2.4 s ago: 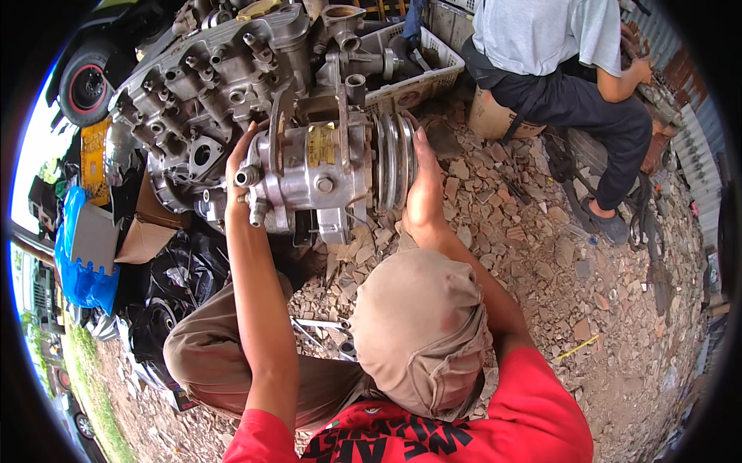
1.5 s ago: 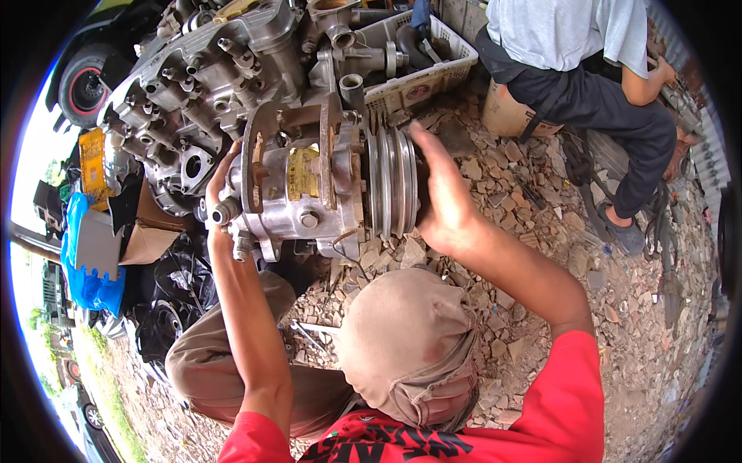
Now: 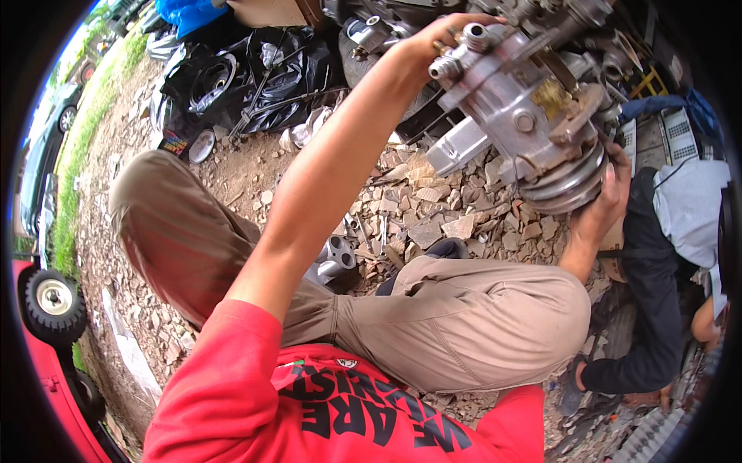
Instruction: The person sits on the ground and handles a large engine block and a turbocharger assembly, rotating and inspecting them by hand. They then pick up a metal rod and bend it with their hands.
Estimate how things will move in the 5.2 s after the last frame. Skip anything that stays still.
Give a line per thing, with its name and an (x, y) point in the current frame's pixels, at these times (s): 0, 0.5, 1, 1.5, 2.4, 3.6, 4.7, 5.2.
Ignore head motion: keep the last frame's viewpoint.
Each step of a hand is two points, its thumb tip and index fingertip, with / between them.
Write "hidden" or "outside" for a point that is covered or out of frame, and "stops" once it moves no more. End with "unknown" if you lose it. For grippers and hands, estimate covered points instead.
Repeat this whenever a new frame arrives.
silver compressor with pulley and bracket: (524, 113) (527, 112) (526, 90) (521, 90) (523, 114) (513, 92) stops
bundle of bent metal fuel lines: (264, 87) (264, 87) (264, 87) (264, 87) (264, 87) (274, 81) (231, 25) (234, 69)
folded piece of brown sandpaper: hidden hidden hidden hidden hidden (387, 219) (376, 138) (335, 57)
left hand: (491, 42)/(508, 30) (493, 26)/(514, 44) (505, 40)/(521, 61) (512, 39)/(531, 63) (396, 56)/(414, 67) (297, 112)/(298, 104) (257, 58)/(268, 63) (277, 106)/(284, 120)
right hand: (615, 162)/(603, 139) (614, 183)/(590, 160) (629, 189)/(606, 178) (625, 197)/(605, 180) (574, 195)/(616, 165) (380, 220)/(380, 223) (366, 145)/(374, 145) (334, 34)/(345, 46)

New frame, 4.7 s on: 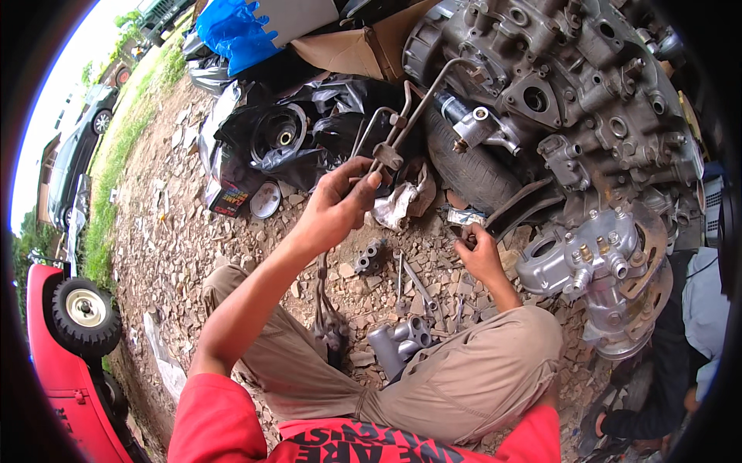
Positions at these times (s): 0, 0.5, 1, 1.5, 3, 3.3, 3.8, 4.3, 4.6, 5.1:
bundle of bent metal fuel lines: (377, 168) (380, 219) (373, 244) (325, 228) (352, 221) (352, 221) (359, 216) (342, 218) (346, 220) (313, 209)
folded piece of brown sandpaper: (467, 237) (477, 209) (441, 230) (415, 213) (406, 231) (408, 236) (449, 222) (391, 239) (400, 228) (437, 217)
left hand: (379, 177)/(387, 179) (395, 228)/(398, 240) (391, 261)/(392, 258) (350, 213)/(352, 212) (404, 239)/(411, 219) (409, 243)/(414, 223) (407, 234)/(416, 218) (396, 238)/(413, 220) (401, 244)/(411, 224) (400, 225)/(406, 211)
right hand: (458, 243)/(465, 243) (482, 184)/(484, 190) (416, 229)/(428, 222) (395, 217)/(401, 213) (412, 267)/(412, 219) (418, 271)/(416, 218) (447, 248)/(452, 207) (404, 266)/(393, 215) (406, 261)/(404, 206) (432, 230)/(440, 190)

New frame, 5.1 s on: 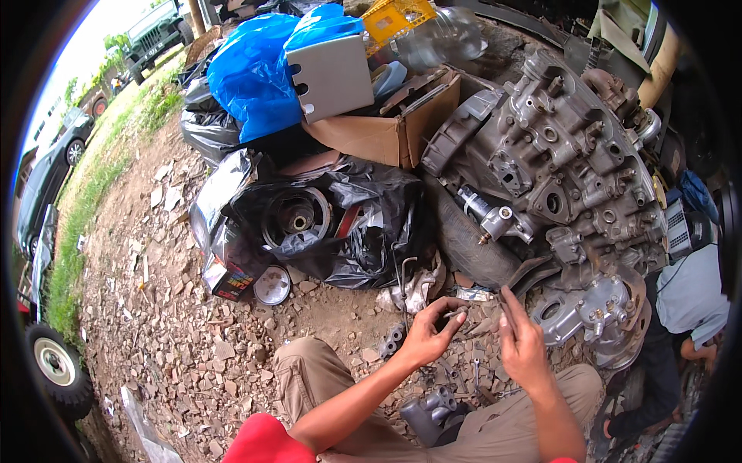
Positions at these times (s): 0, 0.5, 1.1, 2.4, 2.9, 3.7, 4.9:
bundle of bent metal fuel lines: (423, 318) (371, 294) (319, 302) (314, 324) (324, 360) (339, 344) (342, 346)
folded piece of brown sandpaper: (507, 310) (472, 275) (367, 261) (326, 321) (356, 364) (365, 356) (375, 355)
left hand: (466, 317)/(464, 304) (413, 291)/(411, 279) (333, 271)/(329, 266) (282, 276)/(284, 293) (328, 296)/(338, 325) (344, 288)/(346, 307) (347, 277)/(358, 290)
right hand: (505, 320)/(507, 289) (481, 279)/(474, 245) (366, 267)/(363, 256) (328, 325)/(312, 313) (348, 350)/(324, 325) (364, 349)/(337, 324) (368, 351)/(348, 316)

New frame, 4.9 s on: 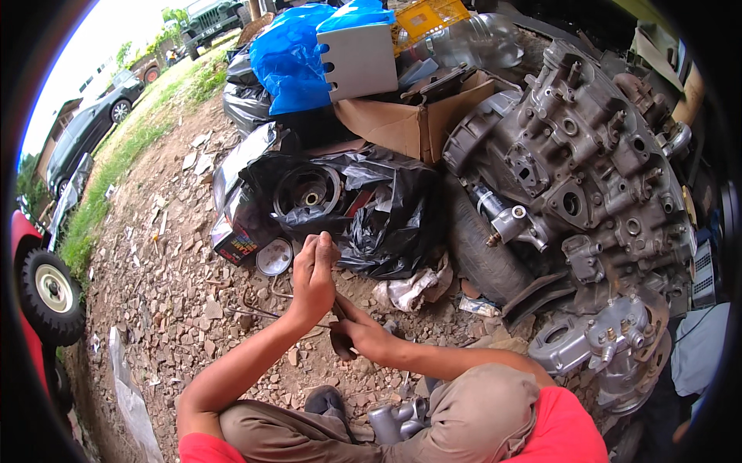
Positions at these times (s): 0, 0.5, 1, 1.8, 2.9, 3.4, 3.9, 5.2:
bundle of bent metal fuel lines: (304, 310) (313, 307) (314, 301) (325, 311) (324, 305) (321, 308) (328, 309) (313, 289)
folded piece of brown sandpaper: (341, 333) (344, 331) (352, 277) (342, 317) (347, 303) (348, 316) (350, 313) (344, 309)
left hand: (323, 236)/(335, 256) (344, 235)/(341, 243) (299, 226)/(344, 244) (342, 248)/(353, 262) (338, 238)/(351, 233) (337, 242)/(352, 241) (346, 243)/(358, 248) (336, 234)/(355, 246)
right hand: (334, 326)/(324, 287) (340, 319)/(328, 279) (355, 279)/(348, 268) (328, 326)/(321, 281) (333, 319)/(335, 288) (340, 306)/(330, 290) (348, 300)/(330, 291) (346, 310)/(331, 281)

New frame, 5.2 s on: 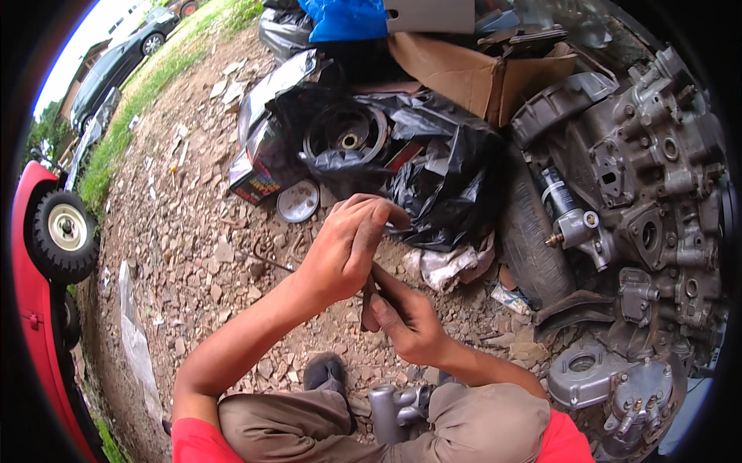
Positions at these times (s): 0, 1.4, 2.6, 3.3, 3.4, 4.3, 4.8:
bundle of bent metal fuel lines: (336, 275) (356, 329) (313, 292) (324, 308) (322, 311) (332, 309) (345, 310)
folded piece of brown sandpaper: (371, 301) (399, 337) (376, 292) (357, 310) (349, 329) (357, 314) (361, 322)
left hand: (380, 209)/(400, 223) (433, 261)/(429, 260) (311, 210)/(333, 239) (361, 328)/(379, 317) (366, 332)/(385, 320) (306, 251)/(369, 224) (365, 264)/(392, 239)
right hand: (374, 303)/(361, 261) (401, 326)/(386, 299) (378, 298)/(370, 289) (357, 315)/(342, 284) (346, 333)/(327, 295) (367, 310)/(353, 277) (360, 323)/(354, 283)

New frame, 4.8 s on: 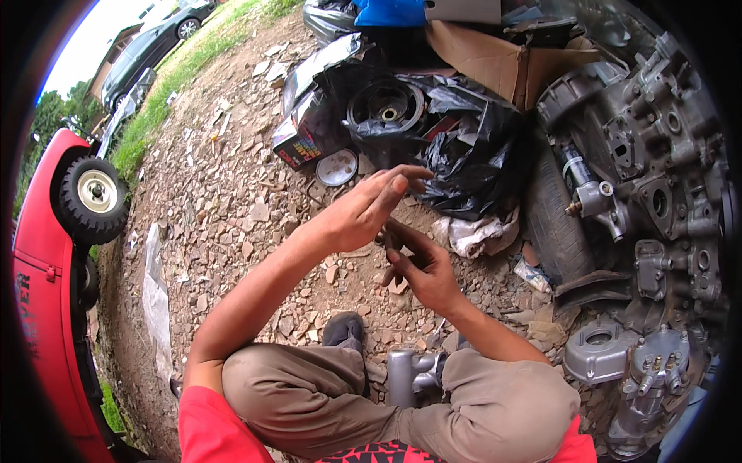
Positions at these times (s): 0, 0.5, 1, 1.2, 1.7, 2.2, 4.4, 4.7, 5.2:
folded piece of brown sandpaper: (392, 257) (410, 241) (425, 238) (427, 238) (431, 237) (421, 230) (427, 253) (417, 245) (409, 242)
left hand: (404, 179)/(426, 176) (413, 192)/(431, 188) (438, 223)/(440, 198) (428, 217)/(425, 197) (422, 217)/(429, 199) (414, 203)/(418, 185) (449, 194)/(452, 170) (446, 194)/(444, 164) (439, 205)/(447, 186)
right hand: (392, 256)/(388, 220) (394, 245)/(403, 226) (420, 222)/(417, 225) (436, 211)/(437, 209) (437, 224)/(443, 214) (421, 237)/(419, 213) (412, 239)/(416, 220) (410, 237)/(413, 220) (404, 239)/(407, 224)

